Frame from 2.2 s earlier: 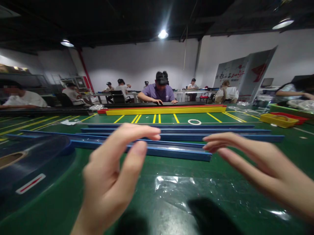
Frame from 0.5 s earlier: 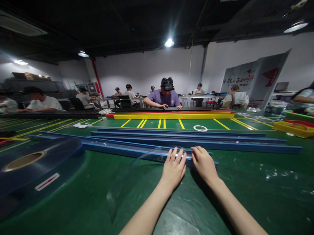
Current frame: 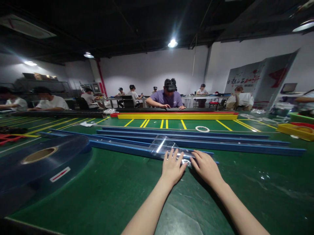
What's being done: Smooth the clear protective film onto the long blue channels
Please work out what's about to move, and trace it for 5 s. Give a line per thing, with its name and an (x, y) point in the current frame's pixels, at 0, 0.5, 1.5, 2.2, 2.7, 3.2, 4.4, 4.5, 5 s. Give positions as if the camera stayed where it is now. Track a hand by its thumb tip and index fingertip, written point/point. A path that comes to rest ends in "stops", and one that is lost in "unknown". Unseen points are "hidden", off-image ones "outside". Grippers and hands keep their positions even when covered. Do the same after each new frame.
clear protective film strip: (218, 164) (223, 165) (242, 172) (237, 165) (230, 161) (229, 160) (214, 162) (213, 162) (204, 162)
left hand: (186, 163)/(184, 153) (182, 160)/(179, 151) (186, 166)/(185, 156) (182, 163)/(180, 153) (177, 160)/(176, 153) (175, 158)/(173, 150) (181, 164)/(184, 157) (180, 163)/(182, 155) (179, 164)/(184, 157)
right hand: (192, 158)/(190, 154) (196, 157)/(197, 153) (205, 155)/(203, 156) (221, 160)/(217, 164) (213, 160)/(213, 162) (212, 162)/(213, 162) (213, 159)/(207, 156) (210, 159)/(205, 155) (196, 168)/(189, 160)

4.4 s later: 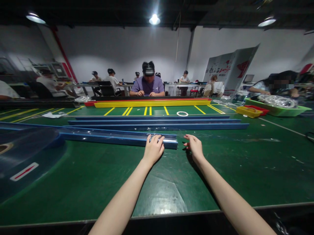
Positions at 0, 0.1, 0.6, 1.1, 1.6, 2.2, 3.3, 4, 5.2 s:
clear protective film strip: (189, 138) (188, 138) (181, 139) (179, 138) (173, 139) (169, 137) (157, 137) (149, 137) (130, 135)
right hand: (189, 136)/(185, 135) (187, 136)/(183, 134) (175, 145)/(170, 140) (182, 140)/(179, 138) (174, 143)/(173, 136) (185, 136)/(185, 130) (175, 140)/(174, 133) (174, 141)/(174, 134) (173, 142)/(171, 138)

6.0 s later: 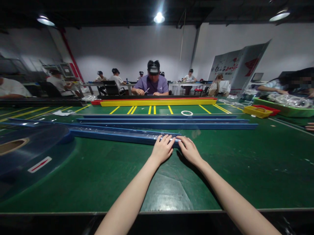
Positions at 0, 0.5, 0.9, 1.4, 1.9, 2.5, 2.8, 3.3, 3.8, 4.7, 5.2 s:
clear protective film strip: (128, 133) (123, 132) (122, 132) (120, 131) (118, 131) stops
left hand: (172, 148)/(175, 139) (169, 145)/(172, 138) (171, 146)/(174, 139) (169, 144)/(172, 139) (168, 143)/(170, 138) (166, 141)/(167, 139) (166, 142)/(166, 139) (166, 142)/(166, 138) (163, 142)/(158, 138) stops
right hand: (179, 142)/(175, 139) (182, 140)/(179, 138) (186, 138)/(185, 132) (183, 139)/(182, 132) (182, 139)/(180, 133) (180, 141)/(179, 136) (177, 144)/(179, 136) (179, 143)/(178, 142) stops

